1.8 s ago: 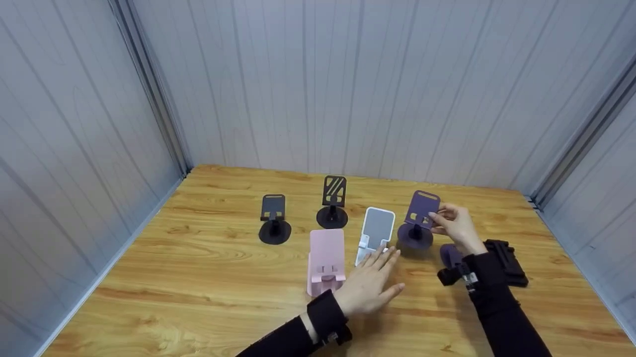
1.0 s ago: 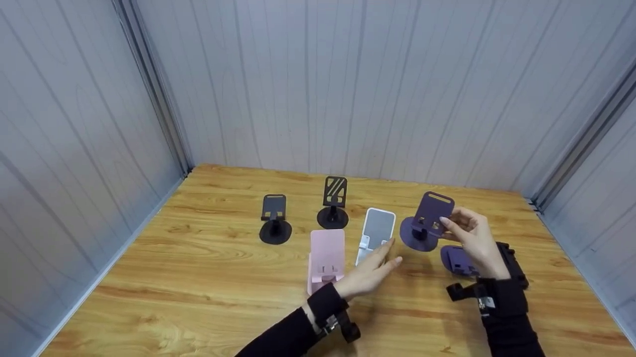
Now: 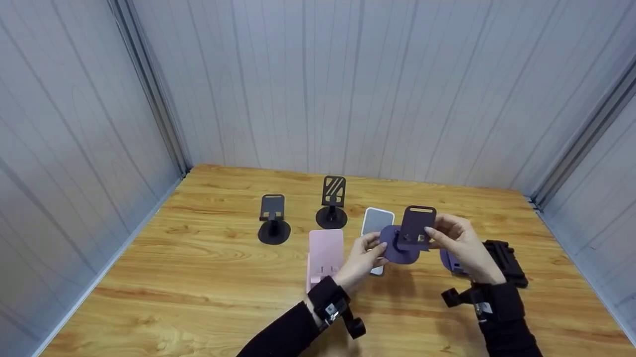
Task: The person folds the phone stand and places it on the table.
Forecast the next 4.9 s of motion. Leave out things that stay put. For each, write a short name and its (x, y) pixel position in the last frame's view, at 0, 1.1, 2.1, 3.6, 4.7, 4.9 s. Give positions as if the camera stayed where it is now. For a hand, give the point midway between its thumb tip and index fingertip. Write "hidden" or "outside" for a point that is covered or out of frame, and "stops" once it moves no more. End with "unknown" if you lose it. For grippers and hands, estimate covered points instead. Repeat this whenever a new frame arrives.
purple phone stand: (410, 235) (405, 236) (400, 239) (399, 234) (398, 240) (398, 242)
left hand: (386, 238) (381, 236) (377, 228) (381, 227) (389, 233) (389, 235)
right hand: (420, 226) (412, 231) (406, 238) (407, 231) (403, 236) (403, 237)

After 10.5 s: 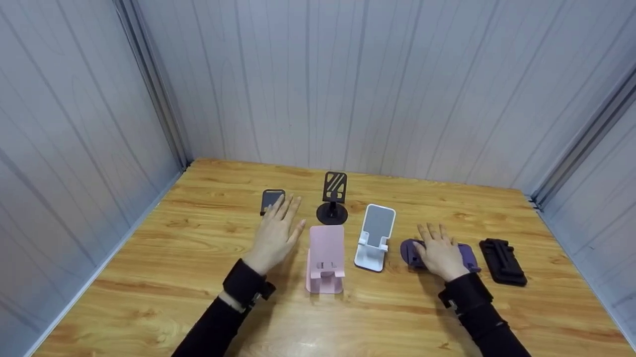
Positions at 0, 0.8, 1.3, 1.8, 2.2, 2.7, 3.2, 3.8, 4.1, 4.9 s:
white phone stand: (376, 238) (376, 238) (375, 238) (377, 238) (388, 234) (394, 230) stops
left hand: (299, 207) (286, 223) unknown
right hand: (414, 232) (397, 221) (385, 224) (387, 224) (398, 221) (405, 217) (408, 215) (407, 214) (405, 214) (396, 218)

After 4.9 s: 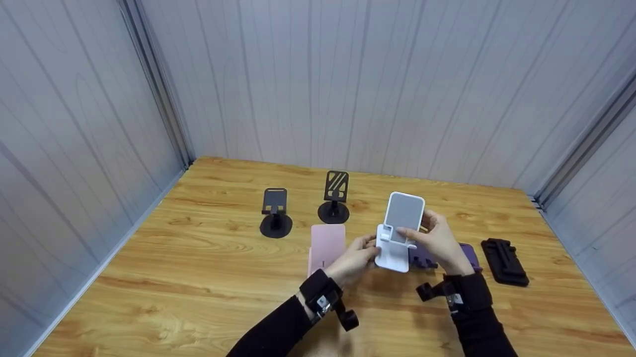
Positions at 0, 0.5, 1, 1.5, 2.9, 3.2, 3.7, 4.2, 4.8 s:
left hand: (380, 240) (383, 242) (384, 244) (380, 236) (373, 226) (373, 226) (376, 228) (373, 218) unknown

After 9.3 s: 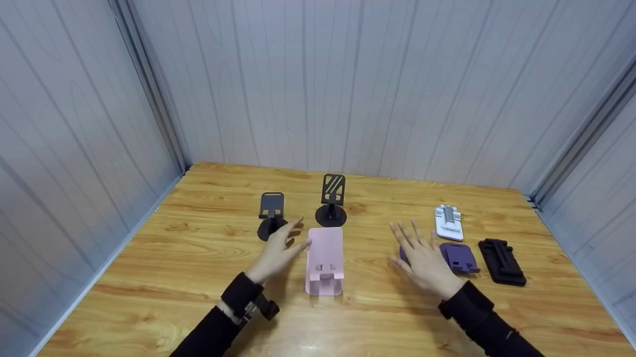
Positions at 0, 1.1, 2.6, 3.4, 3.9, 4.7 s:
pink phone stand: (325, 262) (326, 261) (364, 246) stops
left hand: (304, 226) (316, 245) (354, 229) (359, 233) (357, 234) (355, 239)
right hand: (389, 239) (368, 251) (364, 259) (370, 263) (368, 261) (376, 247)

